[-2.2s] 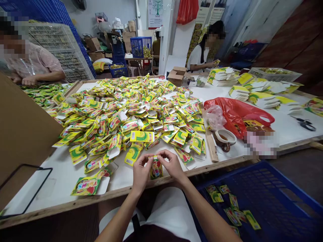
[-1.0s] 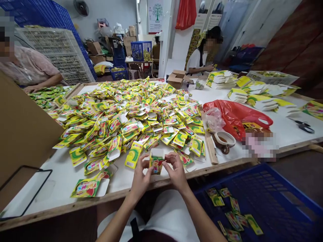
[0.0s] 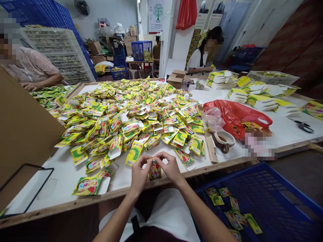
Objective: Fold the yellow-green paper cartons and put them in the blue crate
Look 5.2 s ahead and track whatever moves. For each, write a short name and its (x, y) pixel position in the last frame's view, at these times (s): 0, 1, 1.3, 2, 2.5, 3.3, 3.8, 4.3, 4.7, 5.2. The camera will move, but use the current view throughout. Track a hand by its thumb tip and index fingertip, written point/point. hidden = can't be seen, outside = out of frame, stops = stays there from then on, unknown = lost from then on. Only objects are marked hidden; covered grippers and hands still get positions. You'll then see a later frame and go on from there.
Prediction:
yellow-green paper carton: (134, 153) (151, 167) (151, 170) (150, 171) (150, 170) (201, 185) hidden hidden hidden hidden
yellow-green paper carton: (152, 141) (152, 141) (152, 141) (152, 141) (152, 141) (152, 141) (153, 163) (152, 170) (152, 172) (152, 169)
left hand: (152, 160)/(153, 160) (150, 170)/(146, 158) (150, 169)/(149, 161) (149, 161)/(150, 161) (148, 159)/(149, 158) (152, 150)/(151, 143) (151, 165)/(145, 154) (150, 165)/(150, 161) (150, 163)/(152, 159) (149, 159)/(150, 158)
right hand: (157, 158)/(154, 159) (158, 163)/(158, 156) (157, 162)/(156, 157) (152, 161)/(151, 161) (152, 156)/(150, 159) (192, 166)/(191, 168) (159, 160)/(160, 154) (155, 160)/(152, 159) (153, 160)/(150, 159) (154, 157)/(153, 159)

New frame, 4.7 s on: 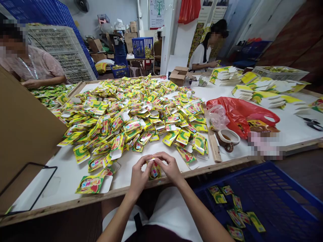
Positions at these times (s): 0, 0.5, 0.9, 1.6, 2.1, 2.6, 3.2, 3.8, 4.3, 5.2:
yellow-green paper carton: (154, 171) (154, 168) (181, 169) hidden hidden hidden hidden hidden hidden hidden
yellow-green paper carton: (117, 144) (117, 144) (117, 144) (152, 169) (152, 169) (153, 171) (158, 169) hidden hidden hidden
yellow-green paper carton: hidden hidden hidden (115, 150) (115, 150) (115, 150) (115, 150) (149, 163) (153, 168) (152, 169)
left hand: (153, 162)/(154, 158) (151, 157)/(153, 157) (139, 161)/(134, 151) (145, 159)/(148, 154) (149, 161)/(149, 159) (151, 161)/(151, 159) (143, 163)/(144, 157) (143, 166)/(141, 153) (149, 165)/(147, 157) (148, 159)/(150, 158)
right hand: (156, 159)/(153, 158) (156, 156)/(155, 157) (180, 158)/(177, 158) (156, 158)/(158, 151) (154, 159)/(153, 158) (153, 159)/(151, 158) (163, 160)/(161, 160) (152, 169)/(150, 158) (157, 166)/(156, 156) (154, 156)/(152, 158)

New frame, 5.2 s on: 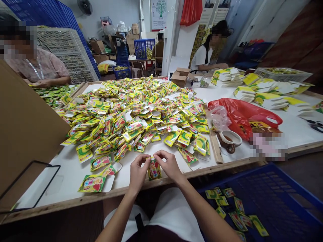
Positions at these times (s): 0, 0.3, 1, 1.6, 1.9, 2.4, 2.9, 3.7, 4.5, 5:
yellow-green paper carton: (121, 151) (121, 151) (153, 161) (151, 171) (153, 172) (152, 171) (206, 186) hidden hidden hidden
left hand: (150, 159)/(151, 158) (151, 165)/(155, 162) (152, 173)/(153, 168) (147, 166)/(148, 162) (148, 163)/(149, 160) (149, 161)/(151, 160) (134, 151)/(131, 146) (147, 170)/(145, 157) (148, 161)/(148, 159) (147, 160)/(148, 159)
right hand: (156, 157)/(153, 158) (156, 161)/(153, 162) (152, 163)/(157, 154) (155, 163)/(153, 160) (155, 160)/(152, 158) (154, 159)/(152, 159) (200, 172)/(200, 174) (157, 164)/(154, 156) (152, 158)/(150, 158) (151, 157)/(150, 159)

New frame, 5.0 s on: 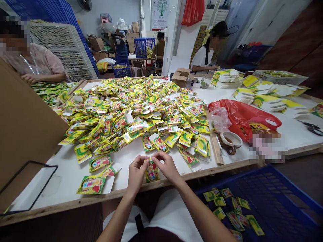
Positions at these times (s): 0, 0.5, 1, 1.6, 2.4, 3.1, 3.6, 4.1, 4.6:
yellow-green paper carton: (151, 171) (211, 181) hidden hidden hidden hidden hidden hidden hidden
yellow-green paper carton: (92, 185) (95, 185) (125, 177) (148, 172) (149, 175) hidden hidden hidden hidden
yellow-green paper carton: (159, 143) (159, 143) (159, 143) (159, 143) (159, 143) (158, 144) (152, 171) stops
left hand: (149, 161)/(150, 160) (105, 186)/(109, 170) (125, 173)/(117, 164) (144, 168)/(145, 163) (146, 170)/(149, 164) (142, 170)/(142, 166) (148, 168)/(148, 161) (152, 164)/(153, 162) (151, 159)/(152, 160)
right hand: (154, 158)/(153, 160) (202, 172)/(201, 172) (150, 176)/(149, 168) (153, 163)/(150, 161) (151, 166)/(149, 166) (156, 151)/(157, 141) (156, 163)/(154, 158) (156, 163)/(154, 161) (155, 157)/(154, 159)

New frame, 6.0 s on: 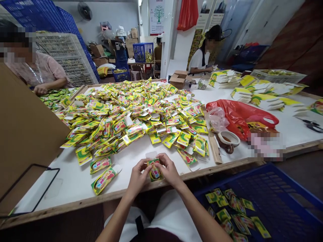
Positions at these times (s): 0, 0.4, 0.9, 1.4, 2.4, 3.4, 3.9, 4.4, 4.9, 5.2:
yellow-green paper carton: (103, 181) (103, 181) (103, 181) (106, 177) (150, 172) (159, 170) hidden hidden hidden hidden
yellow-green paper carton: (134, 136) (134, 136) (134, 136) (134, 136) (134, 136) (134, 136) (133, 134) (152, 168) (150, 170) (150, 171)
left hand: (152, 164)/(153, 160) (155, 161)/(156, 160) (154, 161)/(156, 160) (112, 179)/(106, 170) (146, 163)/(146, 159) (145, 161)/(146, 157) (135, 142)/(135, 136) (151, 169)/(148, 157) (147, 160)/(147, 155) (149, 159)/(150, 159)
right hand: (156, 162)/(157, 158) (158, 160)/(156, 159) (158, 159)/(156, 160) (198, 166)/(198, 166) (154, 161)/(153, 157) (167, 163)/(163, 163) (190, 170)/(188, 171) (159, 163)/(157, 158) (154, 158)/(152, 153) (152, 158)/(150, 159)

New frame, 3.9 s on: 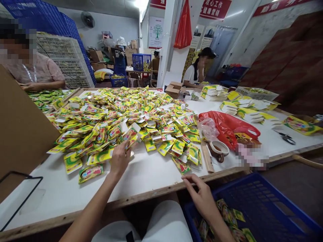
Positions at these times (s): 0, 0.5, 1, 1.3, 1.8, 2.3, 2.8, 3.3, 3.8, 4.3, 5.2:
yellow-green paper carton: (129, 141) (148, 176) (146, 179) (146, 181) (146, 181) hidden hidden hidden hidden hidden hidden
yellow-green paper carton: hidden (121, 160) (121, 160) (121, 160) (121, 160) (121, 157) (141, 179) (139, 181) (139, 185) stops
left hand: (132, 149)/(131, 143) (147, 178)/(144, 165) (142, 168)/(143, 164) (145, 168)/(146, 167) (143, 172)/(146, 169) (126, 160)/(127, 153) (137, 174)/(138, 166) (134, 173)/(134, 166) (137, 173)/(138, 170) (138, 172)/(139, 171) (139, 177)/(140, 172)
right hand: (185, 179)/(183, 180) (154, 172)/(153, 166) (150, 166)/(148, 162) (148, 166)/(146, 167) (150, 170)/(147, 169) (190, 185)/(188, 185) (149, 174)/(148, 168) (144, 168)/(143, 163) (142, 171)/(140, 170) (142, 170)/(141, 170) (142, 175)/(138, 173)

